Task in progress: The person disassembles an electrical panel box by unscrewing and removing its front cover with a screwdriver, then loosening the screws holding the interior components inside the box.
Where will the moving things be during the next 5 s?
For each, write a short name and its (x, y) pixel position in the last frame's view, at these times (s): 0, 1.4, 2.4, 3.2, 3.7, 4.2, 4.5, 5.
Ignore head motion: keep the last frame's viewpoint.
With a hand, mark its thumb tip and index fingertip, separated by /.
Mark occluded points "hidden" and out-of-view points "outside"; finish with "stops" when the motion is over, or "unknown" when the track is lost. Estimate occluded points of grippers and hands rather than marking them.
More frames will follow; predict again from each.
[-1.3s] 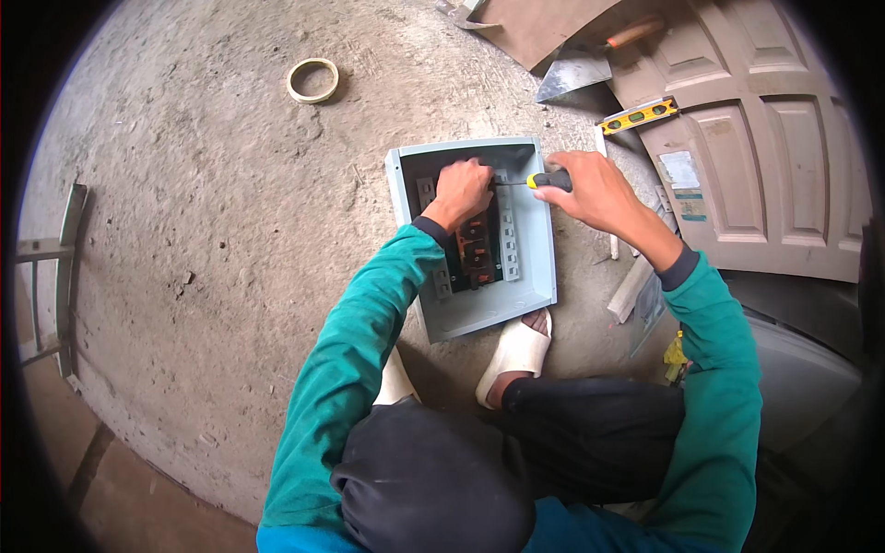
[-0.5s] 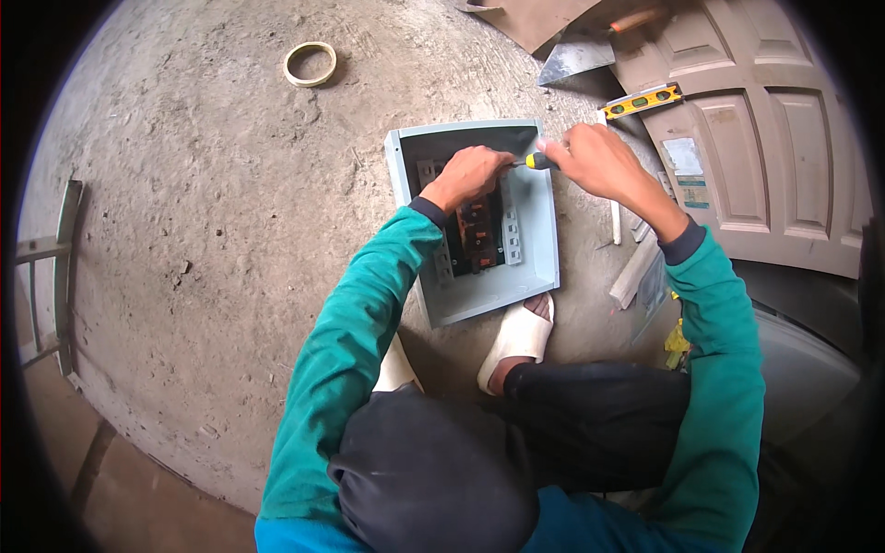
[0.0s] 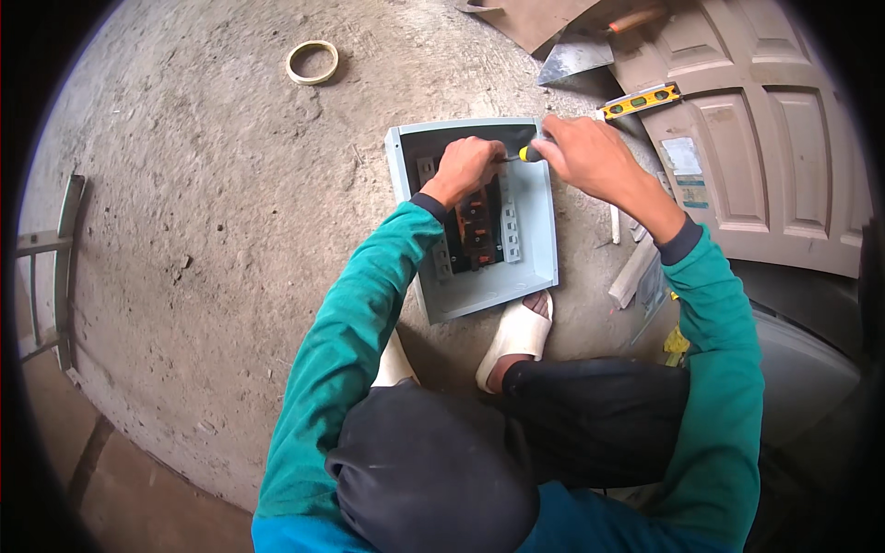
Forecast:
yellow and black screwdriver: (527, 153) (525, 158) (494, 163) (479, 163) (466, 160) (467, 175) (473, 170) (469, 166)
left hand: (499, 168)/(500, 159) (494, 163)/(488, 161) (370, 237)/(381, 241) (431, 210)/(392, 167) (420, 213)/(393, 167) (427, 212)/(394, 166) stops
right hand: (547, 157)/(554, 139) (553, 165)/(552, 139) (529, 169)/(526, 149) (489, 167)/(507, 176) (490, 166)/(489, 151) (499, 184)/(502, 174) (481, 161)/(503, 182) (501, 176)/(489, 150)

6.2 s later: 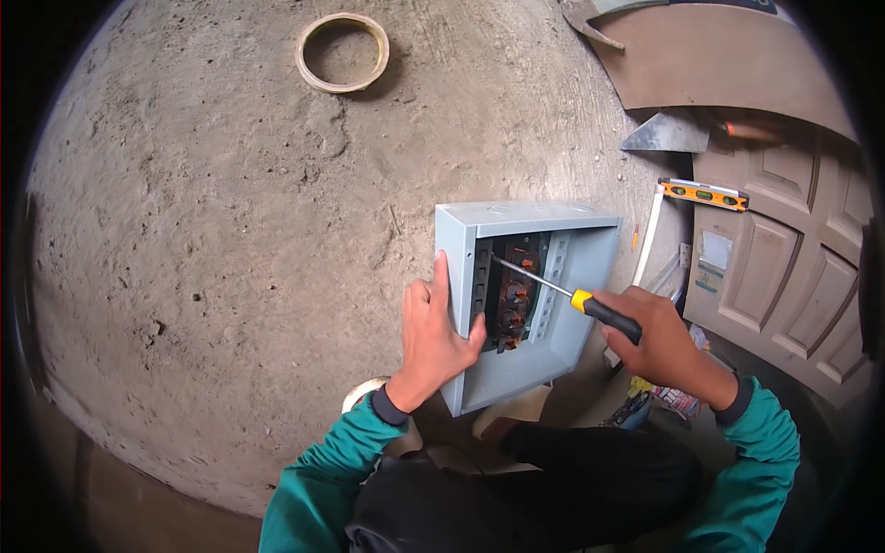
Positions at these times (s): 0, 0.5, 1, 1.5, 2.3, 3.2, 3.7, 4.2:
yellow and black screwdriver: (581, 300) (568, 290) (563, 299) (552, 291) (541, 310) (557, 287) (552, 311) hidden
left hand: (470, 319)/(436, 253) (470, 316)/(434, 250) (471, 307)/(435, 244) (470, 297)/(433, 238) (467, 290)/(438, 235) (468, 246)/(460, 186) (497, 271)/(532, 244) (508, 272)/(525, 259)
right hand: (610, 331)/(601, 292) (599, 324)/(595, 294) (594, 336)/(598, 304) (576, 314)/(595, 298) (553, 336)/(559, 314) (564, 287)/(589, 264) (564, 318)/(575, 291) (566, 318)/(560, 307)

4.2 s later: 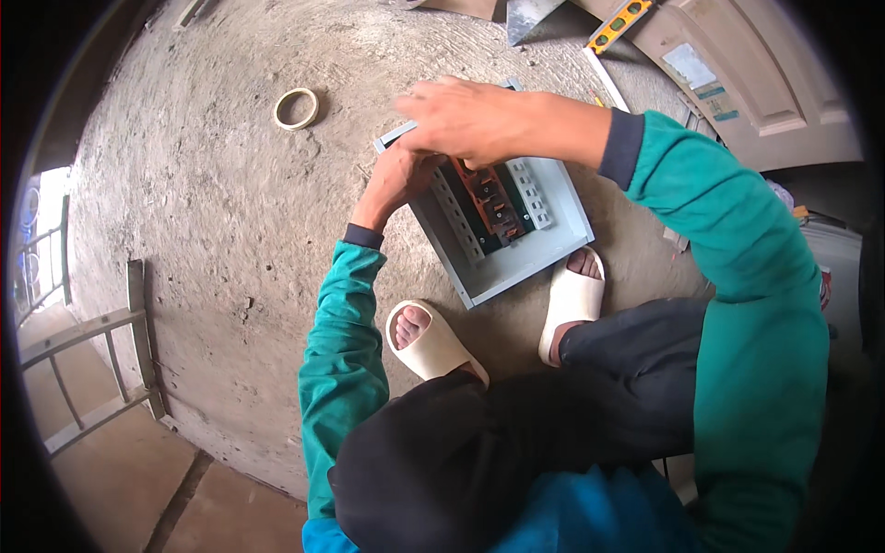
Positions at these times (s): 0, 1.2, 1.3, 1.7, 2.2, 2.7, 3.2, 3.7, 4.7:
yellow and black screwdriver: hidden (506, 124) (550, 128) (574, 220) (576, 223) (570, 224) (568, 226) stops
left hand: (441, 163)/(449, 149) (442, 159)/(437, 160) (445, 158)/(439, 152) (471, 166)/(480, 176) (538, 249)/(534, 227) (571, 268)/(523, 226) (565, 275)/(522, 226) (527, 236)/(513, 206) (525, 230)/(515, 202)
right hand: (451, 149)/(420, 138) (552, 129)/(533, 101) (600, 138)/(588, 109) (607, 234)/(602, 210) (610, 240)/(603, 217) (608, 247)/(595, 221) (597, 242)/(597, 220) (575, 231)/(577, 240) (572, 231)/(586, 239)

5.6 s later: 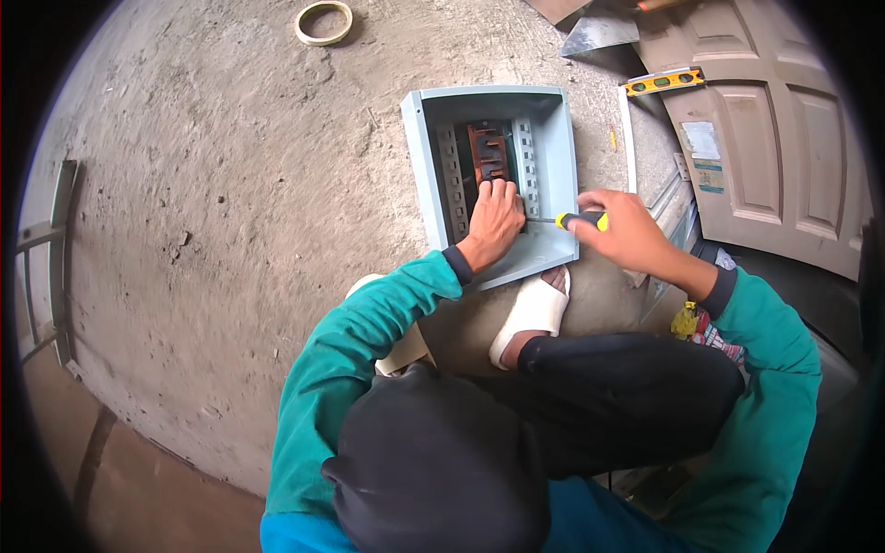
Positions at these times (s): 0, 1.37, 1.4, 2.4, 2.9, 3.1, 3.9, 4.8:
left hand: (509, 228)/(507, 203) (490, 180)/(488, 178) (490, 179)/(488, 177) (493, 173)/(515, 155) (513, 213)/(518, 209) (520, 222)/(513, 220) stops
right hand: (576, 233)/(583, 213) (586, 243)/(603, 233) (585, 242)/(603, 233) (579, 263)/(581, 238) (582, 243)/(595, 230) (579, 254)/(586, 237) (596, 250)/(599, 228) (594, 258)/(584, 231)

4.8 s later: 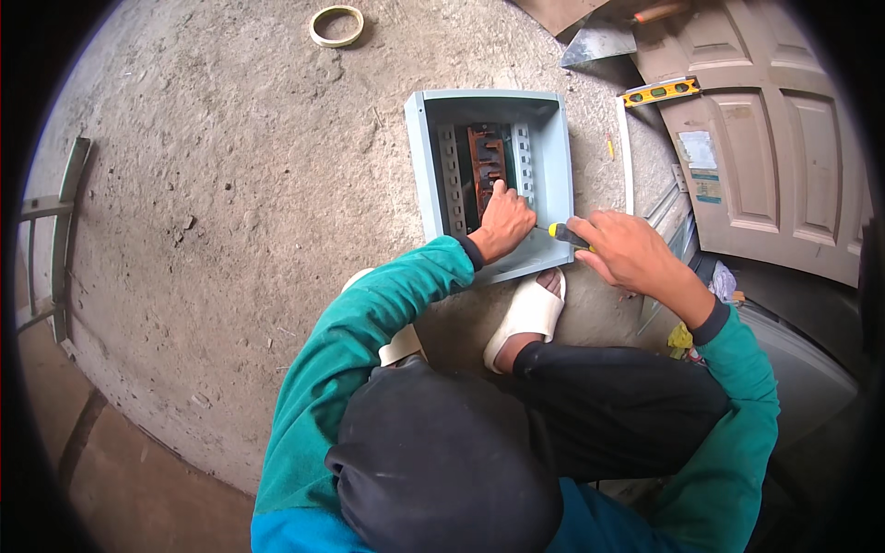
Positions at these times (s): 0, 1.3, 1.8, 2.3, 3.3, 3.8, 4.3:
yellow and black screwdriver: (556, 231) (609, 199) (602, 203) (555, 217) (521, 239) stops
left hand: (517, 221)/(513, 223) (496, 254)/(486, 255) (496, 254)/(486, 252) (474, 215)/(497, 265) (593, 485)/(626, 489) (484, 183)/(512, 207) (492, 184)/(489, 189)
right hand: (589, 257)/(578, 229) (650, 213)/(645, 189) (644, 217)/(639, 192) (598, 234)/(595, 211) (557, 259)/(555, 236) stops

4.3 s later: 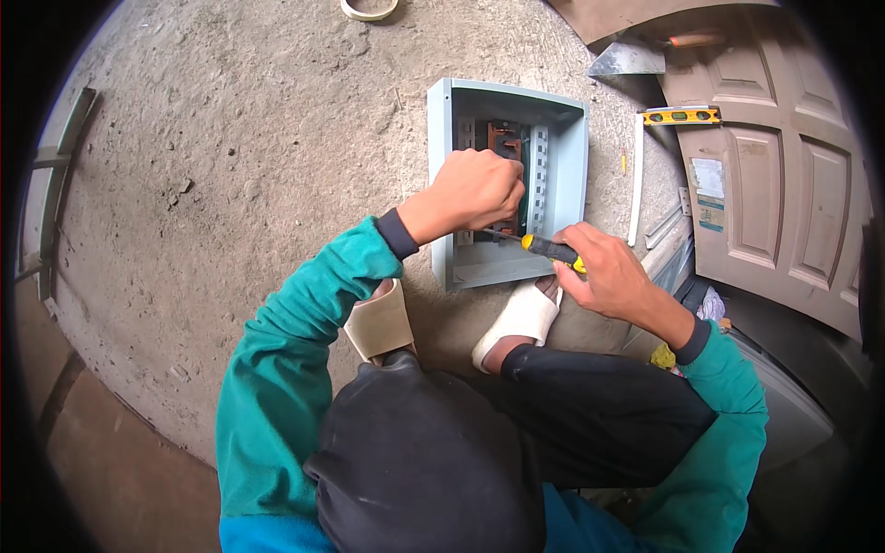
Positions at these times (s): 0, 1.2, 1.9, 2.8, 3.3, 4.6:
yellow and black screwdriver: (530, 242) (513, 233) hidden (530, 241) (515, 229) (522, 248)
left hand: (509, 183)/(504, 188) (476, 208)/(473, 205) (472, 209)/(471, 204) (474, 211)/(474, 205) (474, 212)/(475, 204) (461, 206)/(471, 190)
right hand: (562, 267)/(563, 243) (536, 263)/(531, 231) (531, 284)/(521, 255) (545, 241)/(544, 245) (533, 241)/(541, 233) (530, 279)/(539, 266)

